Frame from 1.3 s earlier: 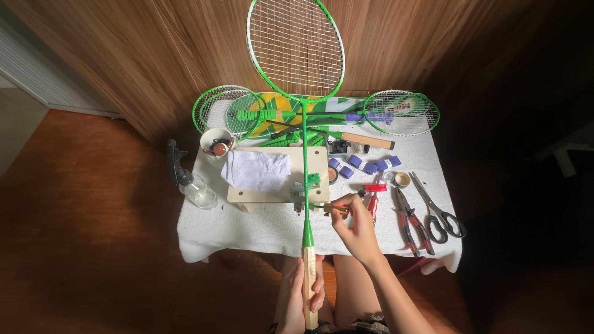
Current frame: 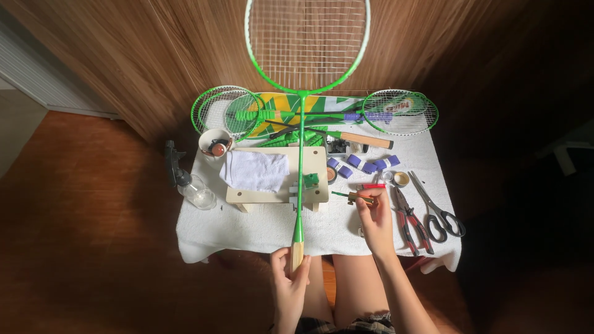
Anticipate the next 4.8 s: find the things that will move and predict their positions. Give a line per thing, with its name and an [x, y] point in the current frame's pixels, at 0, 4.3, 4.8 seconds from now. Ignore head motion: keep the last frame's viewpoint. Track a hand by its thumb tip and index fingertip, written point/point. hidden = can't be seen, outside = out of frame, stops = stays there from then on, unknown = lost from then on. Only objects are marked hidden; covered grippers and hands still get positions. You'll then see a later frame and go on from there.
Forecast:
green and white badminton racket with bare wooden handle: [303, 121] [307, 119] [295, 111]
small gold-handled paint brush with green tip: [353, 196] hidden [388, 179]

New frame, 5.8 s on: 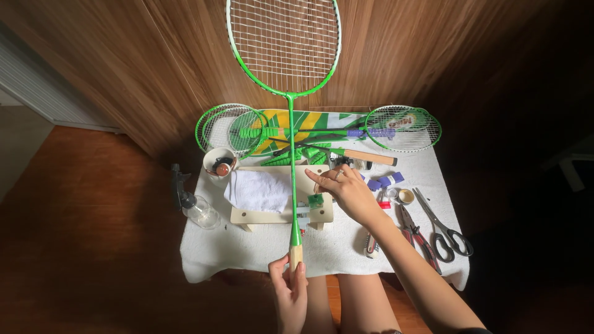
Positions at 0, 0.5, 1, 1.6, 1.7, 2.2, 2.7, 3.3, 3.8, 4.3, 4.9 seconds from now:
green and white badminton racket with bare wooden handle: [291, 125] [291, 129] [290, 126] [305, 128] [306, 128] [308, 129] [311, 128] [311, 129] stops
small gold-handled paint brush with green tip: [317, 185] [315, 187] [344, 183] [328, 205] [328, 205] [328, 204] [335, 199] [332, 198] [332, 201] [331, 196] [330, 195]
right hand: [327, 192]/[307, 171] [325, 194]/[305, 175] [349, 189]/[347, 182] [330, 210]/[336, 206] [330, 210]/[335, 205] [330, 210]/[336, 203] [334, 207]/[342, 200] [331, 206]/[338, 199] [334, 208]/[341, 202] [330, 203]/[337, 196] [332, 201]/[340, 194]

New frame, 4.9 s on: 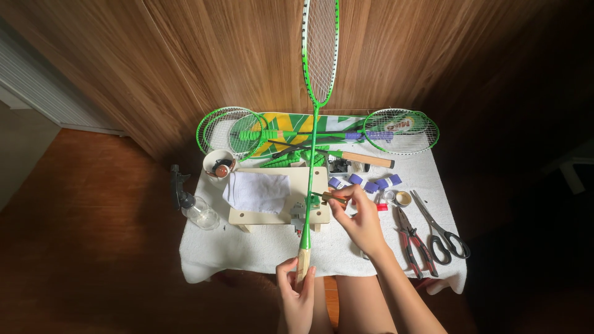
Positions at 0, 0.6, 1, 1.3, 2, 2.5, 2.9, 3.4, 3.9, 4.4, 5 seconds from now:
small gold-handled paint brush with green tip: [330, 197] [332, 194] [333, 192] [331, 191] [334, 189] [331, 187] [337, 178] [334, 186] stops
right hand: [333, 203]/[340, 196] [334, 200]/[342, 195] [332, 199]/[340, 194] [332, 197]/[339, 191] [332, 196]/[340, 189] [334, 193]/[340, 186] [342, 187]/[344, 178] [336, 194]/[337, 183] [337, 192]/[340, 182] [336, 190]/[339, 180] [336, 186]/[339, 177]

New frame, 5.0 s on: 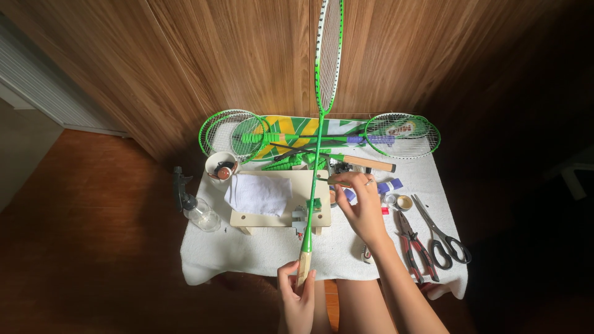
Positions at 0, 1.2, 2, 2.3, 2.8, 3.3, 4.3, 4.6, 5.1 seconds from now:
small gold-handled paint brush with green tip: [336, 183] [336, 182] [335, 178] [339, 174] [336, 175] [336, 173] stops
right hand: [338, 187]/[341, 178] [340, 188]/[341, 180] [339, 186]/[341, 177] [338, 181]/[341, 173] [335, 181]/[338, 173] [337, 179]/[339, 171] [342, 166]/[343, 166] stops

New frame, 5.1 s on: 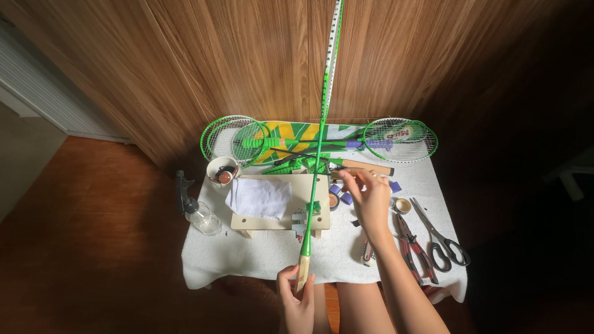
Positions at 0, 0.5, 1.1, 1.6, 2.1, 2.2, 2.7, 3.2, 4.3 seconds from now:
green and white badminton racket with bare wooden handle: [320, 146] [321, 146] [322, 145] [322, 146] [320, 146] [320, 145] [307, 151] [296, 149] [296, 140]
small gold-handled paint brush with green tip: [338, 175] [336, 177] [338, 178] [340, 176] [338, 177] [336, 177] [358, 176] [329, 190] [319, 197]
left hand: [313, 277]/[300, 268] [312, 278]/[299, 268] [310, 278]/[297, 268] [311, 278]/[297, 268] [310, 279]/[296, 268] [310, 279]/[297, 268] [311, 280]/[307, 271] [302, 279]/[315, 278] [311, 288]/[295, 262]
right hand: [341, 173]/[344, 173] [338, 179]/[341, 174] [338, 182]/[343, 175] [341, 182]/[346, 175] [339, 181]/[344, 174] [337, 181]/[342, 174] [359, 181]/[362, 174] [337, 189]/[337, 170] [322, 203]/[313, 188]

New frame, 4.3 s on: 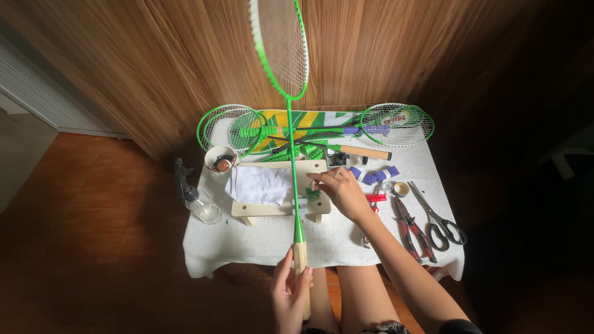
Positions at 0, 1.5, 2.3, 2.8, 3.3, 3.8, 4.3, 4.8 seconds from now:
green and white badminton racket with bare wooden handle: [291, 128] [304, 131] stops
small gold-handled paint brush with green tip: [315, 184] [334, 203] [333, 200] [333, 202] [332, 210] [329, 211] [337, 207] [332, 211]
right hand: [317, 189]/[308, 175] [337, 210]/[343, 202] [337, 208]/[342, 198] [335, 210]/[338, 201] [337, 216]/[340, 208] [332, 220]/[334, 211] [339, 208]/[342, 206] [338, 203]/[340, 216]

